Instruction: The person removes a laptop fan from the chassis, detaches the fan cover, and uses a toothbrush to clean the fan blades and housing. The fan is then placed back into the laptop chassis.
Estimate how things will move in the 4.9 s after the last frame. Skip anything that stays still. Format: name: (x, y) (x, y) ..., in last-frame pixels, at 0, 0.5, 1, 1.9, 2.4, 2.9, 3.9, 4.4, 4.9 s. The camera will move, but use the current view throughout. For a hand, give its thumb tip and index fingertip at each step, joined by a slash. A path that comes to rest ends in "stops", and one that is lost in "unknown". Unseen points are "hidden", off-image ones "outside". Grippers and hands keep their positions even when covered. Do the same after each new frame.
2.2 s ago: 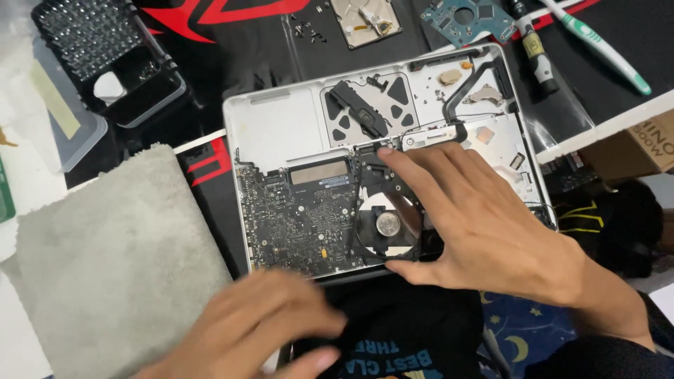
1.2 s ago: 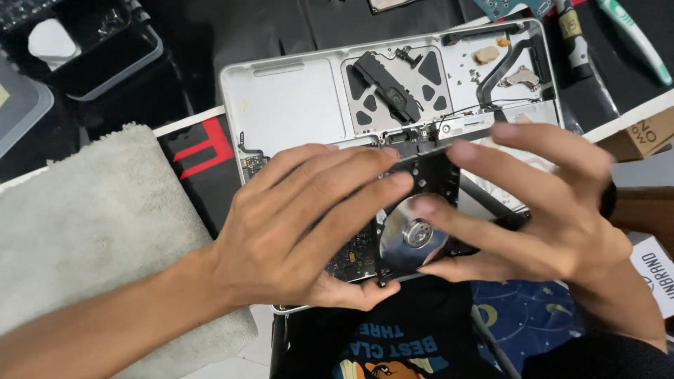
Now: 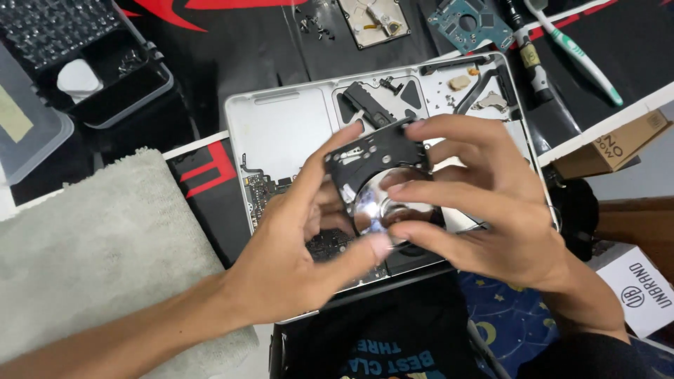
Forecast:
black hard drive base: (379, 181) (369, 178) (372, 186) (375, 192) (378, 196) (378, 193) (367, 205) (368, 203) (373, 224)
mirrored hard drive platter: (390, 202) (379, 206) (381, 208) (374, 214) (381, 215) (384, 213) (383, 222) (381, 223) (395, 246)
round silver spindle clamp: (427, 218) (449, 190) (468, 166) hidden hidden (467, 167) stops
thin metal spacer ring: hidden hidden hidden (376, 225) (446, 211) (478, 162) hidden hidden hidden
left hand: (382, 242)/(358, 130) (364, 208)/(362, 165) (368, 216)/(368, 167) (372, 223)/(363, 207) (372, 219)/(361, 196) (373, 218)/(355, 201) (353, 210)/(365, 177) (357, 208)/(369, 194) (356, 204)/(370, 118)
right hand: (393, 226)/(397, 182) (410, 214)/(418, 195) (476, 194)/(471, 174) (377, 230)/(378, 217) (445, 226)/(444, 197) (486, 184)/(486, 173) (376, 249)/(378, 195) (377, 253)/(377, 192) (409, 285)/(394, 198)

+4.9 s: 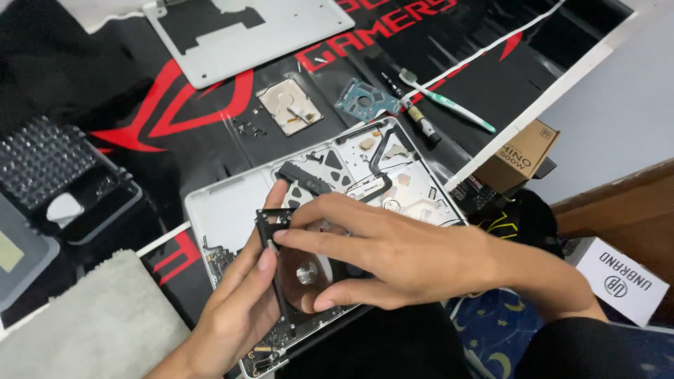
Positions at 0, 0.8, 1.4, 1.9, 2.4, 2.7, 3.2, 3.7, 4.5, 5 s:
black hard drive base: (295, 263) (334, 190) (300, 244) (280, 258) (283, 262) (286, 264) (290, 268) (293, 271) (295, 277) (296, 276)
mirrored hard drive platter: (306, 274) (391, 217) (440, 184) (425, 179) (414, 193) hidden hidden hidden (416, 195) (416, 195)
round silver spindle clamp: (387, 205) (387, 205) (387, 205) (387, 205) (387, 205) (387, 205) (389, 206) (391, 204) (405, 190) (414, 182)
thin metal spacer ring: hidden (387, 205) (387, 205) (387, 205) (387, 205) (387, 205) (389, 206) (391, 204) (411, 191) (424, 183)
left hand: (272, 250)/(281, 189) (368, 188)/(307, 140) (326, 281)/(291, 187) (301, 292)/(286, 223) (302, 295)/(294, 231) (304, 298)/(299, 237) (306, 302)/(304, 243) (309, 304)/(304, 245) (313, 304)/(304, 256) (310, 308)/(305, 254)
right hand: (322, 300)/(282, 237) (350, 186)/(329, 179) (436, 187)/(433, 176) (430, 172)/(408, 153) (416, 190)/(397, 167) (398, 203)/(372, 194) (391, 212)/(375, 199) (391, 212)/(378, 200) (403, 205)/(391, 196) (428, 183)/(420, 175)

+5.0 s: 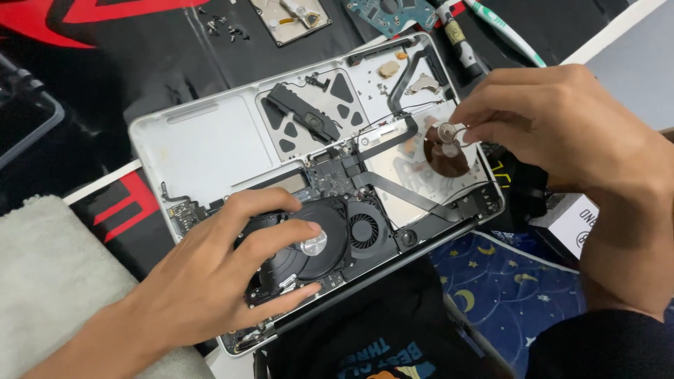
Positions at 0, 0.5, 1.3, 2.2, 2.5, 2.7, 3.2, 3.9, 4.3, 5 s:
round silver spindle clamp: (448, 133) (445, 131) hidden hidden (484, 148) (486, 146) (485, 145) (477, 145) (472, 146) (455, 145)
thin metal spacer ring: (460, 136) (447, 131) hidden hidden hidden hidden hidden hidden hidden (455, 145)
right hand: (469, 138)/(462, 126) (452, 138)/(435, 121) (456, 140)/(431, 130) (482, 170)/(461, 154) (476, 177)/(452, 158) (473, 177)/(453, 159) (472, 171)/(457, 167) (473, 151)/(461, 156) (460, 170)/(446, 145) (451, 168)/(433, 140)

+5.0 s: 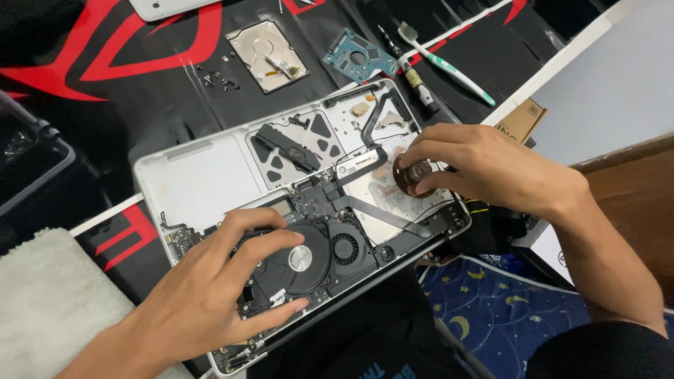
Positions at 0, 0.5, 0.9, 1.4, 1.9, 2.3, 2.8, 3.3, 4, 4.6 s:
mirrored hard drive platter: (416, 174) (416, 174) (416, 175) (416, 173) (417, 173) (416, 175) (418, 172) (418, 171) (424, 172) (435, 160)
round silver spindle clamp: (419, 171) (419, 170) (419, 171) (418, 172) (419, 172) (418, 176) (422, 184) (418, 183) (423, 170) (437, 157)
thin metal spacer ring: (419, 171) (419, 170) (419, 171) (418, 172) (419, 172) (418, 176) (422, 184) (418, 183) hidden hidden
right hand: (418, 190)/(400, 167) (417, 192)/(399, 168) (418, 191)/(398, 168) (429, 214)/(396, 155) (431, 203)/(395, 156) (428, 202)/(395, 160) (426, 200)/(397, 158) (426, 195)/(396, 160) (422, 184)/(396, 161) (433, 177)/(414, 154)

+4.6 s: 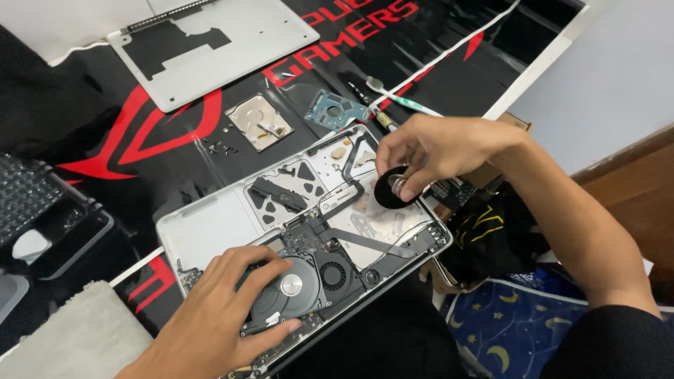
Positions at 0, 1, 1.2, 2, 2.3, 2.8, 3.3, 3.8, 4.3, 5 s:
mirrored hard drive platter: (397, 187) (261, 261) (251, 260) (231, 249) (225, 245) (225, 243) (214, 240) (219, 241) (214, 248) (212, 248)
round silver spindle clamp: (398, 184) (264, 265) (255, 259) (226, 242) (227, 246) (225, 240) (212, 232) (214, 241) (216, 238) (218, 244)
thin metal spacer ring: hidden hidden (253, 259) hidden hidden (222, 241) hidden hidden hidden (217, 245)
left hand: (295, 324)/(290, 265) (267, 283)/(249, 252) (261, 275)/(255, 265) (221, 251)/(233, 246) (216, 248)/(228, 245) (219, 253)/(236, 247) (211, 247)/(227, 238) (217, 248)/(235, 241) (212, 247)/(233, 242) (215, 250)/(221, 258)
right hand: (399, 202)/(381, 184) (269, 284)/(240, 253) (252, 285)/(232, 247) (215, 256)/(213, 245) (206, 246)/(204, 239) (212, 246)/(197, 222) (208, 239)/(201, 226) (213, 235)/(210, 229) (207, 239)/(202, 234) (221, 238)/(215, 237)

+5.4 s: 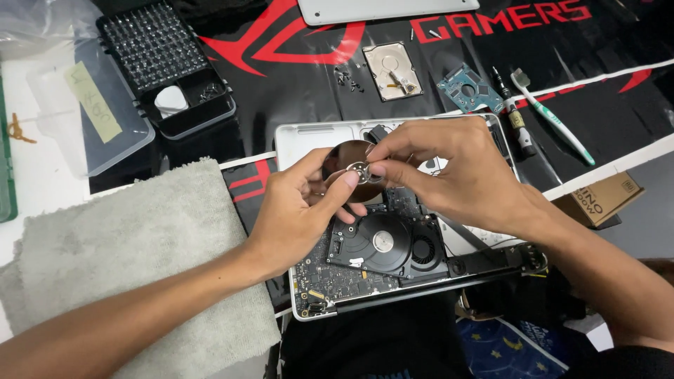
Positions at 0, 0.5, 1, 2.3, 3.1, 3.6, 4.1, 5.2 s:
black hard drive base: (370, 243) (370, 243) (370, 243) (370, 243) (416, 224) (428, 219) (447, 245) (443, 249)
mirrored hard drive platter: (355, 172) (358, 175) (358, 144) (314, 89) stops
round silver spindle clamp: (360, 173) (359, 169) (360, 149) (315, 89) stops
left hand: (356, 177)/(360, 168) (354, 175)/(364, 172) (356, 173)/(357, 137) (351, 185)/(359, 182) (377, 212)/(376, 196) (384, 219)/(378, 216) (407, 273)/(414, 200) (418, 286)/(401, 201)
right hand: (370, 169)/(368, 160) (363, 165)/(363, 161) (358, 146)/(350, 118) (382, 167)/(373, 141) (411, 253)/(447, 193) (453, 241)/(458, 207) (484, 261)/(490, 268) (457, 280)/(515, 258)

